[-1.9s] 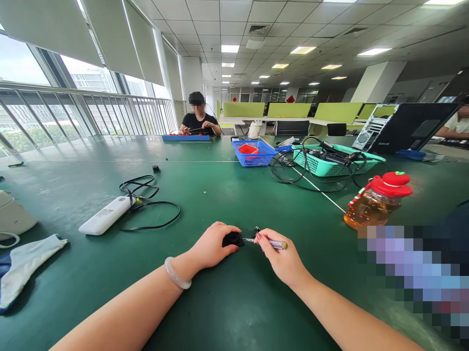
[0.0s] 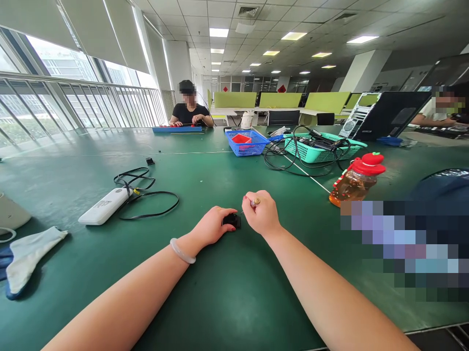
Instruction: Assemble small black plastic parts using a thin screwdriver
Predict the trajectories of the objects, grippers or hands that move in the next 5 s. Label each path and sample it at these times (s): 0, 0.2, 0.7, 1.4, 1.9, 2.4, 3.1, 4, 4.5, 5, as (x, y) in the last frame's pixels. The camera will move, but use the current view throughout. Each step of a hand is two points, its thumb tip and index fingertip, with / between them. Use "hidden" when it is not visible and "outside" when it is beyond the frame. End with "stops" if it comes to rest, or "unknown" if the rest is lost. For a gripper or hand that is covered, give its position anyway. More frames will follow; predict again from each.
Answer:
thin silver screwdriver: (254, 203) (244, 214) (238, 213) (249, 202) (282, 199) (252, 203) (263, 201) stops
black plastic housing: (232, 221) (229, 220) (225, 220) (232, 219) (229, 216) (225, 215) (238, 228) (124, 262) (112, 260) (112, 260)
small black plastic insert: (253, 213) (253, 213) (253, 213) (253, 213) (253, 213) (235, 222) (241, 235) (151, 242) (79, 248) (95, 250)
left hand: (234, 228)/(238, 213) (234, 227)/(236, 218) (234, 226)/(232, 224) (235, 226)/(238, 213) (225, 211)/(228, 205) (216, 211)/(223, 207) (245, 239)/(246, 233) (132, 265)/(139, 258) (91, 248)/(87, 239) (100, 249)/(102, 245)
right hand: (246, 198)/(252, 211) (237, 205)/(246, 217) (231, 210)/(241, 220) (240, 195)/(244, 210) (287, 181)/(286, 194) (251, 186)/(252, 203) (265, 183)/(265, 199) (258, 185)/(259, 201) stops

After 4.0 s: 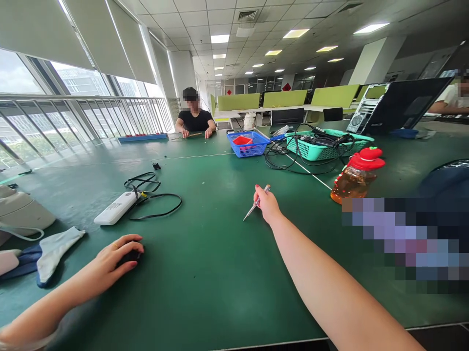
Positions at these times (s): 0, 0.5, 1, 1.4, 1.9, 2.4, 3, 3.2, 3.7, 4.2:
black plastic housing: (131, 256) (120, 254) stops
small black plastic insert: (155, 240) (94, 245) (107, 247) hidden hidden hidden hidden (123, 251) (123, 251) hidden
left hand: (138, 260)/(145, 254) (103, 243)/(100, 237) (111, 245)/(113, 242) (111, 239)/(114, 238) (120, 231)/(111, 239) (126, 235)/(118, 240) (138, 241)/(112, 263) (110, 232)/(94, 250) (104, 251)/(108, 236) (125, 256)/(136, 236)

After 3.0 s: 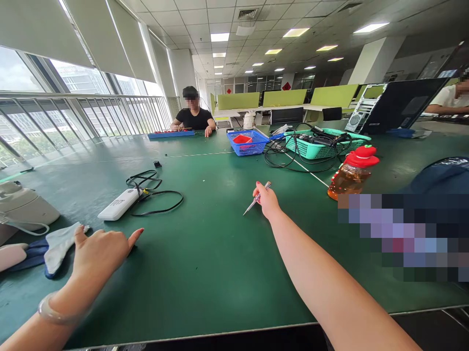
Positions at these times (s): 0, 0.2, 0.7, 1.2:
left hand: (142, 235)/(118, 255) (115, 225)/(100, 243) (110, 244)/(113, 230) (130, 249)/(139, 230)

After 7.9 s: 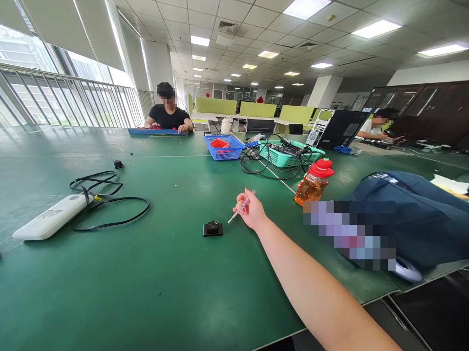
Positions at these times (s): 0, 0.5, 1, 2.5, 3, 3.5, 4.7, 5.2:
thin silver screwdriver: (242, 206) (242, 207) (241, 208) (239, 209) (236, 209) (236, 209) (231, 206) (229, 208)
right hand: (244, 187)/(241, 199) (244, 186)/(241, 200) (245, 187)/(240, 200) (236, 200)/(241, 202) (236, 202)/(240, 205) (235, 201)/(239, 205) (237, 192)/(240, 186) (237, 194)/(239, 189)

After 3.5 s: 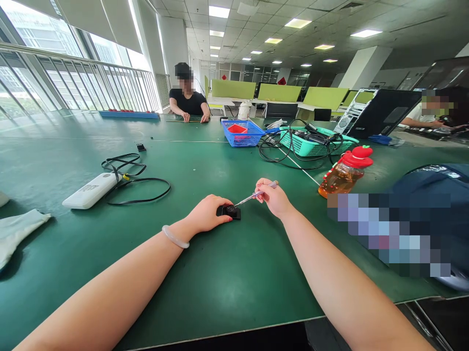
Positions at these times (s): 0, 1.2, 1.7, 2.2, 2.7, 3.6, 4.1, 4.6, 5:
thin silver screwdriver: (256, 194) (250, 191) (248, 193) (251, 189) (242, 199) (251, 188) (247, 192) stops
right hand: (256, 186)/(259, 190) (258, 176)/(261, 172) (258, 179)/(259, 174) (259, 176)/(258, 165) (251, 186)/(252, 181) (256, 177)/(255, 165) (255, 181)/(255, 175) (258, 180)/(259, 175) (254, 179)/(256, 179)

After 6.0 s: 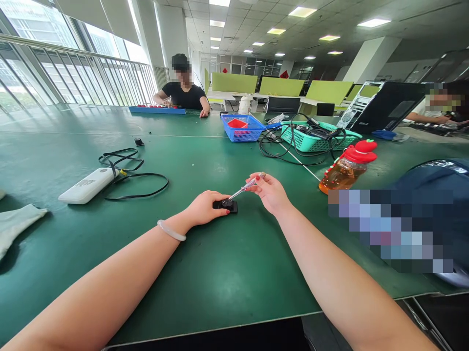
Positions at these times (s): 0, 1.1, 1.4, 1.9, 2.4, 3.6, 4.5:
thin silver screwdriver: (246, 186) (247, 185) (243, 188) (243, 189) (249, 181) (248, 186) (234, 192)
small black plastic insert: (226, 202) (224, 197) (223, 196) (223, 196) (228, 188) (228, 188) hidden
right hand: (256, 175)/(252, 177) (256, 174)/(254, 177) (244, 183)/(245, 184) (241, 185)/(242, 187) (248, 177)/(248, 179) (253, 178)/(251, 173) (238, 187)/(233, 186)

